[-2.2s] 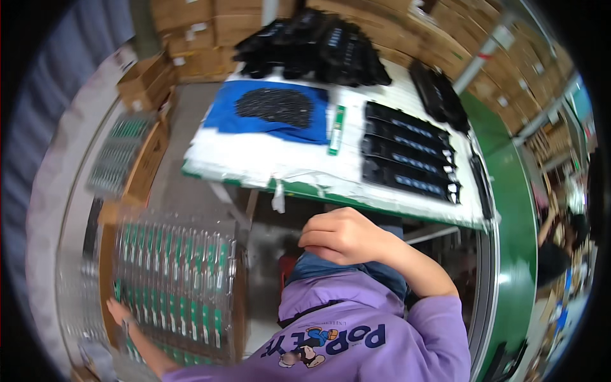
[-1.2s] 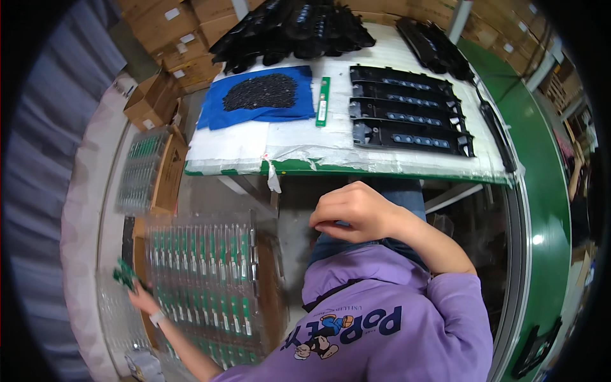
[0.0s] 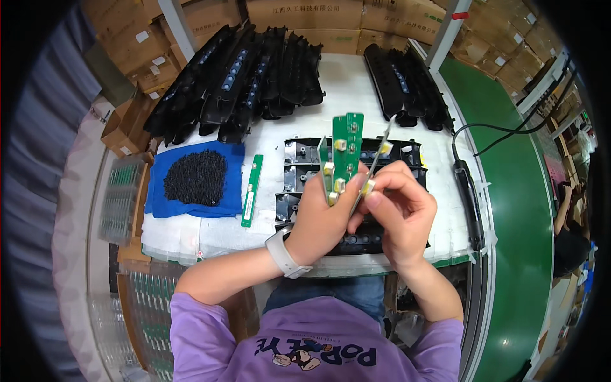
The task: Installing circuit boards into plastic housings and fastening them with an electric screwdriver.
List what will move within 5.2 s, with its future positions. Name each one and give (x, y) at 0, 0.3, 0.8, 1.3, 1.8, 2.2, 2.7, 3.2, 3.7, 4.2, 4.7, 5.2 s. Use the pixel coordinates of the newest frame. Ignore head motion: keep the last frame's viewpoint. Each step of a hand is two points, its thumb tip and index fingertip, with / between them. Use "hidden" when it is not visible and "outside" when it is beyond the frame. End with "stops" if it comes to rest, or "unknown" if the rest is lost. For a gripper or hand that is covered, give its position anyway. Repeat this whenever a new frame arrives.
green circuit board: (374, 164) (385, 134) (352, 155) (350, 154) (356, 152) stops
green circuit board: (347, 158) (334, 130) (289, 160) (309, 165) (316, 161) (283, 136) (366, 88) (355, 184) (354, 179) stops
green circuit board: (339, 153) (328, 126) (296, 140) (321, 154) (338, 146) (296, 120) (300, 137) (308, 146) (327, 157) (333, 198) (337, 236) (337, 206)
green circuit board: (326, 172) (322, 152) (268, 150) (280, 160) (299, 167) (267, 153) (277, 150) (269, 150) (281, 158) (329, 233) (327, 204) (321, 180)
left hand: (361, 176)/(366, 175) (348, 147)/(349, 143) (296, 164)/(303, 142) (310, 173)/(317, 164) (315, 187)/(322, 175) (298, 168)/(287, 135) (303, 164)/(295, 134) (297, 163)/(300, 147) (312, 174)/(310, 162) (321, 204)/(331, 195) (321, 204)/(328, 196) (319, 189)/(323, 181)
right hand: (368, 194)/(367, 186) (390, 146)/(382, 141) (367, 156)/(369, 151) (368, 156)/(374, 153) (321, 180)/(318, 170) (283, 148)/(296, 152) (363, 114)/(360, 110) (371, 185)/(374, 181) (370, 180)/(383, 179) (359, 195)/(352, 182) (346, 224)/(338, 213) (355, 208)/(357, 203)

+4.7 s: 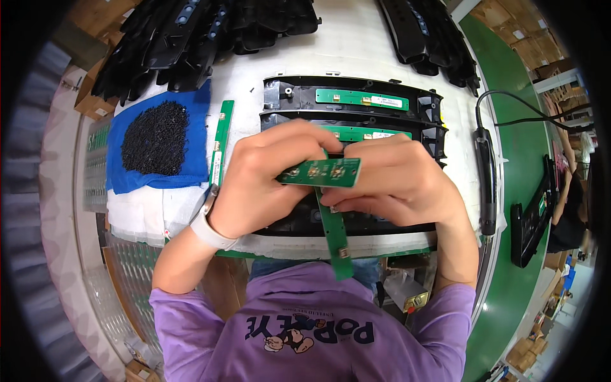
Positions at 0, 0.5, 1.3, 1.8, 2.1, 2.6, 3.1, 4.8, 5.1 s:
green circuit board: (333, 224) (333, 174) (333, 169) (347, 174) (347, 175) (348, 174) hidden (356, 173) (356, 173)
green circuit board: (320, 173) (312, 137) (272, 92) (267, 94) (270, 91) (273, 116) (280, 120) (351, 217) (353, 214)
left hand: (312, 172)/(321, 164) (308, 150)/(314, 139) (284, 107)/(287, 91) (259, 95)/(289, 90) (259, 94)/(290, 90) (256, 93)/(299, 91) (271, 112)/(306, 88) (163, 135)/(153, 129) (165, 133)/(158, 132)
right hand: (346, 207)/(337, 194) (357, 178)/(361, 172) (364, 174)/(367, 168) (374, 181)/(378, 178) (374, 181)/(376, 177) (375, 174)/(386, 173) (291, 145)/(299, 132) (381, 212)/(391, 211) (389, 213)/(398, 214)

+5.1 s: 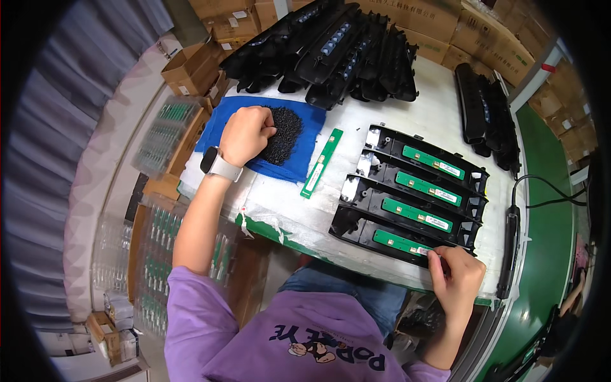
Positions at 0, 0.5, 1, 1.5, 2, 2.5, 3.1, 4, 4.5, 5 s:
black electric screwdriver: (509, 250) (511, 236) (536, 234) (544, 142) (535, 138) (534, 140) (516, 139) (537, 158) stops
handful of small black screws: (268, 127) (268, 115) (389, 150) (425, 157) (422, 165) (418, 168) (418, 172) (424, 160) hidden hidden
left hand: (273, 131)/(267, 127) (263, 102)/(273, 105) (391, 139)/(398, 144) (427, 150)/(430, 158) (424, 159)/(426, 167) (418, 166)/(419, 169) (418, 170)/(420, 171) (422, 152)/(426, 158) unknown
right hand: (434, 253)/(440, 255) (510, 243)/(526, 237) (549, 224)/(536, 203) unknown

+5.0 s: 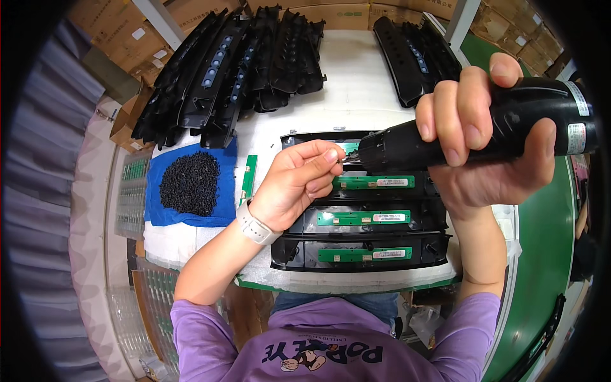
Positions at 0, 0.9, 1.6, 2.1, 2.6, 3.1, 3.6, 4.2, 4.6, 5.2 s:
black electric screwdriver: (482, 126) (484, 126) (483, 135) (477, 71) (450, 72) (412, 59) (496, 99) (479, 95) (397, 48) (379, 47)
handful of small black screws: hidden (340, 161) (342, 168) hidden hidden hidden (357, 158) (353, 158) (298, 137) (303, 140)
right hand: (573, 152)/(498, 42) (579, 166)/(502, 52) (582, 179)/(513, 64) (442, 72)/(418, 54) (400, 80)/(396, 66) (369, 73)/(379, 83) (558, 96)/(501, 31) (522, 65)/(472, 34) (359, 44)/(352, 41) (341, 54)/(351, 67)

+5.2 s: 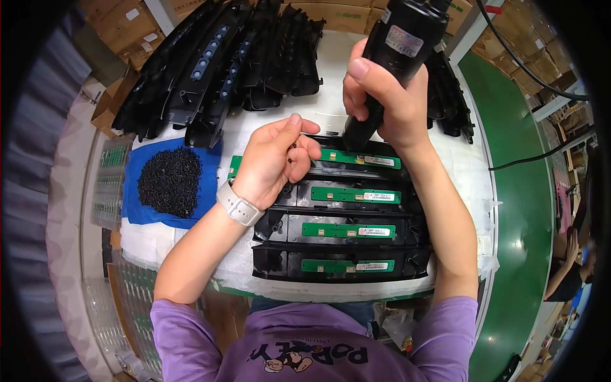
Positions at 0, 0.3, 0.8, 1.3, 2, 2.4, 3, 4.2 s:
black electric screwdriver: (393, 62) (382, 71) (390, 74) (487, 96) (473, 103) (434, 73) (354, 69) (468, 142)
handful of small black screws: (294, 145) (313, 139) (324, 150) (327, 147) (336, 165) (275, 149) (259, 158) (312, 186)
left hand: (297, 115)/(315, 131) (313, 124)/(324, 141) (325, 143)/(328, 146) (325, 137)/(330, 165) (336, 158)/(332, 162) (283, 129)/(295, 140) (255, 140)/(268, 137) (312, 184)/(312, 186)
right hand: (353, 64)/(358, 77) (339, 76)/(348, 89) (345, 79)/(348, 82) (542, 76)/(509, 43) (523, 72)/(481, 38) (452, 36)/(413, 28) (304, 79)/(310, 74) (533, 125)/(493, 72)

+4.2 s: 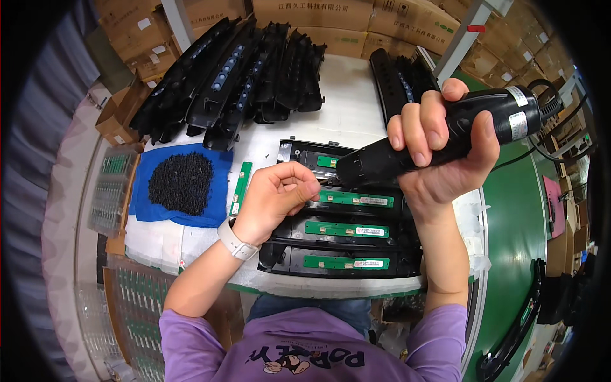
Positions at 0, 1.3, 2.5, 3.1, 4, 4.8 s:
black electric screwdriver: (439, 134) (454, 112) (445, 121) (440, 155) (454, 154) (433, 137)
handful of small black screws: (316, 186) (277, 161) (313, 186) (331, 205) hidden hidden
long black plastic housing: (327, 158) (327, 158) (354, 162) (348, 161) stops
left hand: (316, 184)/(316, 187) (283, 162)/(296, 162) (312, 182)/(316, 175) (326, 206)/(330, 197) (345, 222)/(335, 209) (347, 217)/(333, 212)
right hand: (491, 115)/(453, 80) (439, 98)/(427, 91) (427, 115)/(412, 104) (502, 136)/(459, 104) (426, 162)/(415, 139) (390, 142)/(392, 136)

